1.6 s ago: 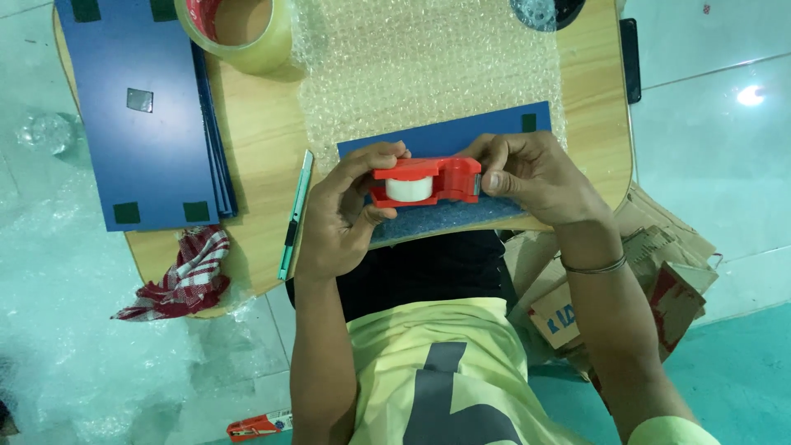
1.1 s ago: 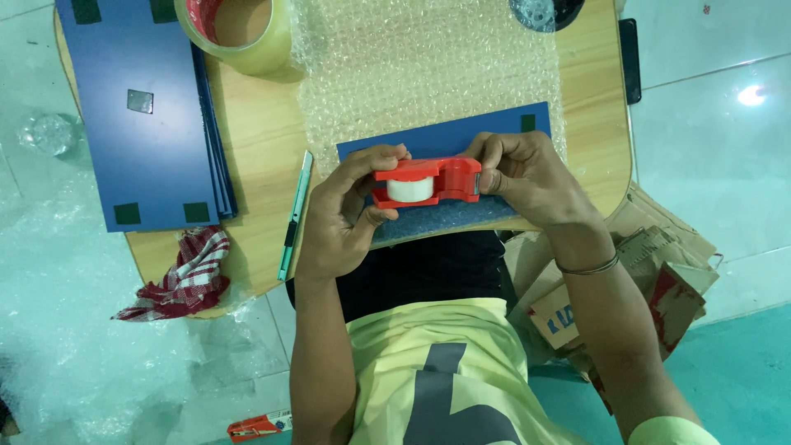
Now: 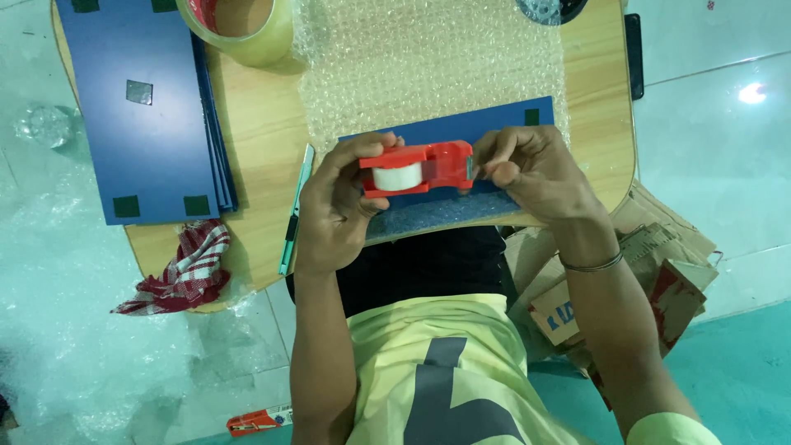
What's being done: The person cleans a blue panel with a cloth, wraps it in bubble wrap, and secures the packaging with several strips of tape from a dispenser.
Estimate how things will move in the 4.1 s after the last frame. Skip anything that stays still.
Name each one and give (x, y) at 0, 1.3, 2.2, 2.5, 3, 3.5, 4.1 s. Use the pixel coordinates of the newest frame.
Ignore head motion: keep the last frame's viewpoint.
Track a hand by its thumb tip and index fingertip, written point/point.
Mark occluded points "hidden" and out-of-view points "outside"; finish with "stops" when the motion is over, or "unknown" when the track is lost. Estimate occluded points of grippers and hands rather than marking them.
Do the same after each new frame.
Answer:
red tape dispenser: (417, 169) (308, 137) stops
left hand: (387, 200)/(380, 148) (446, 169)/(413, 136) (461, 205)/(455, 208) (451, 207)/(450, 205) (444, 206)/(445, 198) (451, 206)/(445, 201) (459, 204)/(435, 183)
right hand: (491, 173)/(485, 176) (507, 192)/(469, 166) (532, 135)/(493, 107) (514, 130)/(489, 111) (511, 133)/(490, 111) (504, 135)/(485, 113) (502, 135)/(485, 111)

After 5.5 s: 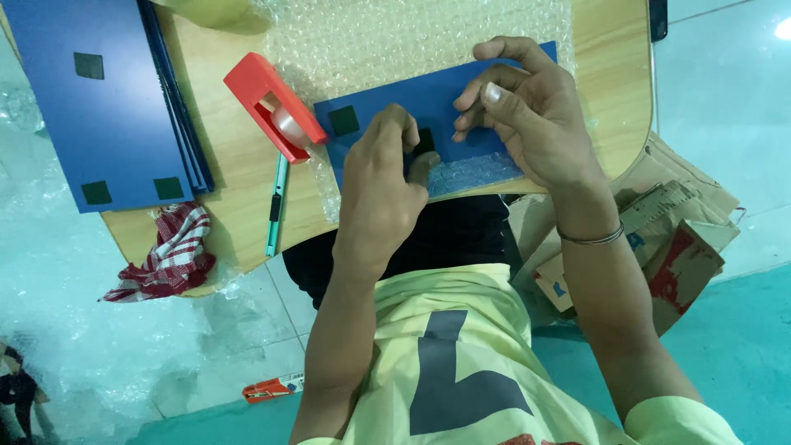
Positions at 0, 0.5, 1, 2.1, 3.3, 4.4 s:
red tape dispenser: (273, 106) (273, 106) (273, 106) (273, 106) (249, 125) (345, 207)
left hand: (427, 155)/(411, 151) (442, 167)/(417, 147) (455, 162)/(426, 146) (252, 203)/(237, 184) (266, 127)/(186, 83) (351, 236)/(308, 181)
right hand: (488, 91)/(476, 55) (488, 91)/(476, 56) (487, 90)/(477, 57) (510, 70)/(482, 87) (466, 147)/(475, 125) (374, 254)/(372, 154)

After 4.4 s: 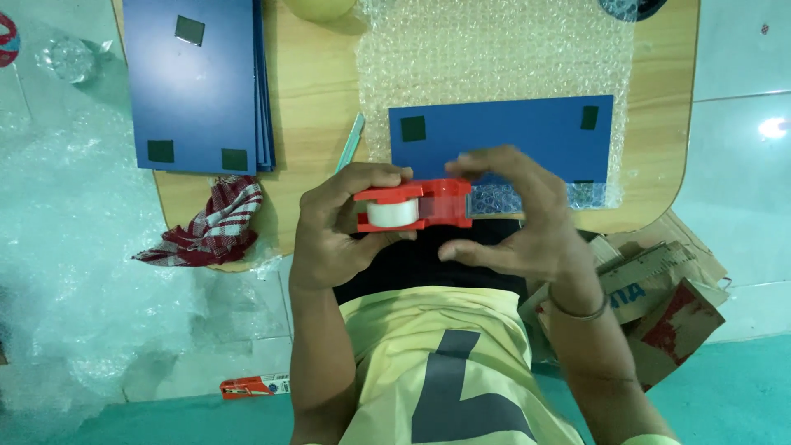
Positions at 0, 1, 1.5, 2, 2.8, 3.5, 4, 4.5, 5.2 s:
red tape dispenser: (414, 205) (395, 198) (402, 203) (402, 205) (408, 212) (415, 215) (330, 131) (326, 119) (346, 120)
left hand: (417, 233)/(394, 174) (382, 209)/(383, 179) (400, 218)/(384, 184) (402, 221)/(382, 186) (402, 227)/(389, 192) (410, 231)/(398, 194) (343, 149)/(293, 113) (341, 131)/(285, 102) (582, 211)/(569, 214)
right hand: (438, 253)/(457, 161) (440, 208)/(449, 211) (472, 213)/(475, 215) (464, 216)/(467, 216) (461, 222)/(473, 222) (470, 219)/(478, 224) (518, 204)/(507, 187) (538, 200)/(588, 124) (571, 226)/(639, 173)

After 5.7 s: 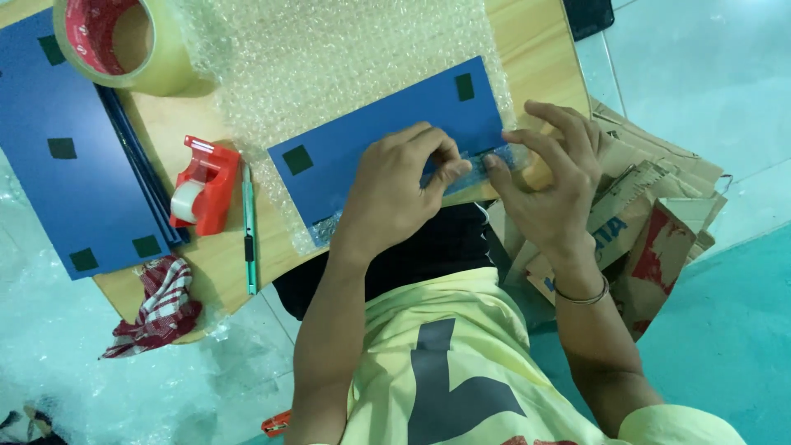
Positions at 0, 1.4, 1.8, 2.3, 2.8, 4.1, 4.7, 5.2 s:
left hand: (469, 163)/(453, 172) (455, 148)/(443, 127) (458, 136)/(439, 118) (466, 132)/(438, 116) (467, 153)/(442, 125) (452, 123)/(436, 112) (394, 130)/(389, 138) (348, 255)/(332, 240)
right hand: (485, 152)/(504, 137) (461, 171)/(500, 106) (462, 169)/(499, 106) (454, 162)/(497, 102) (457, 170)/(500, 100) (453, 170)/(498, 99) (452, 208)/(492, 111) (483, 208)/(492, 182)

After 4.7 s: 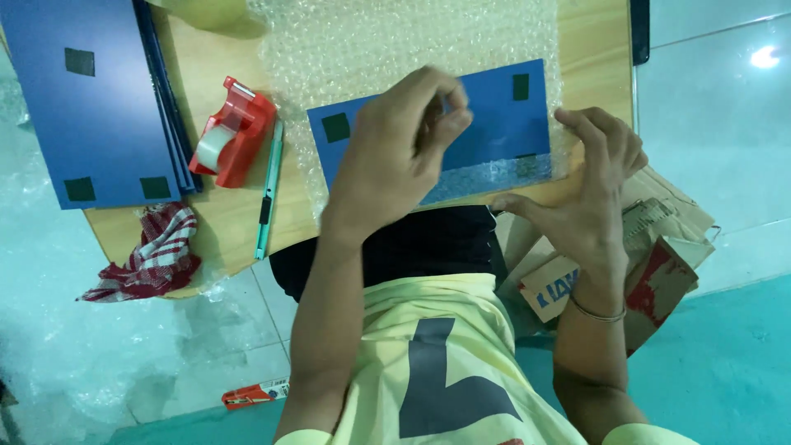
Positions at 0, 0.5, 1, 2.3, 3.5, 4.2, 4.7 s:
blue panel with mirrored face: (460, 140) (460, 140) (416, 157) (462, 108) (445, 169) (449, 173) (442, 180)
bubble wrap sheet: (410, 47) (410, 47) (415, 44) (441, 45) (448, 131) (451, 154) (449, 159)
left hand: (469, 113)/(463, 120) (378, 235)/(366, 216) (358, 219)/(359, 216) (324, 92)/(322, 58) (341, 128)/(335, 35) (313, 117)/(328, 121) (323, 137)/(359, 102)
right hand: (491, 206)/(555, 117) (516, 213)/(535, 188) (523, 200)/(522, 191) (615, 51)/(609, 27) (548, 105)/outside (552, 105)/(545, 86) (525, 137)/(540, 98)

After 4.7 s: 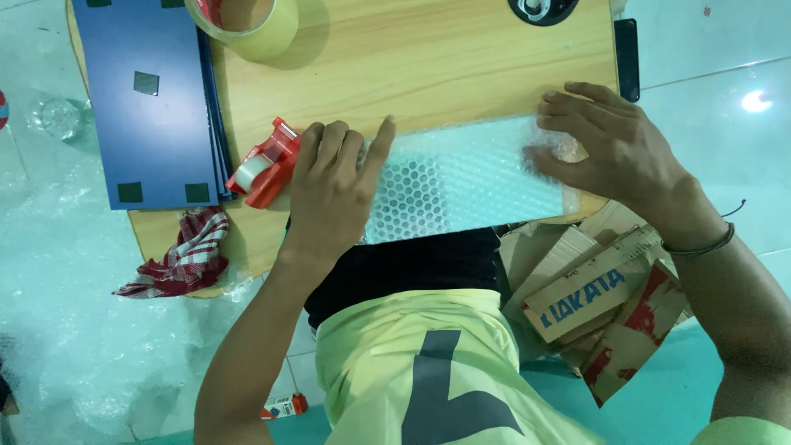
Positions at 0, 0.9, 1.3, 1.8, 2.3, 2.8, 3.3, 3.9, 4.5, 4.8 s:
blue panel with mirrored face: (460, 179) (457, 188) (458, 196) (455, 197) (452, 196) (455, 197) (452, 195) (456, 194) (452, 195) (448, 193)
bubble wrap sheet: (460, 177) (457, 186) (458, 194) (455, 193) (452, 192) (454, 194) (454, 191) (457, 191) (452, 193) (448, 191)
left hand: (352, 151)/(385, 122) (382, 196)/(378, 179) (367, 189)/(376, 182) (363, 189)/(375, 179) (400, 197)/(397, 175) (450, 193)/(440, 166) (449, 193)/(441, 167) (449, 192)/(441, 168) (441, 219)/(412, 159) (419, 212)/(389, 178)
right hand: (528, 157)/(541, 123) (529, 160)/(536, 135) (454, 134)/(444, 116) (441, 135)/(442, 135) (451, 134)/(450, 139) (449, 144)/(450, 135) (463, 106)/(465, 97) (668, 87)/(680, 77) (465, 208)/(487, 159) (464, 203)/(488, 153)

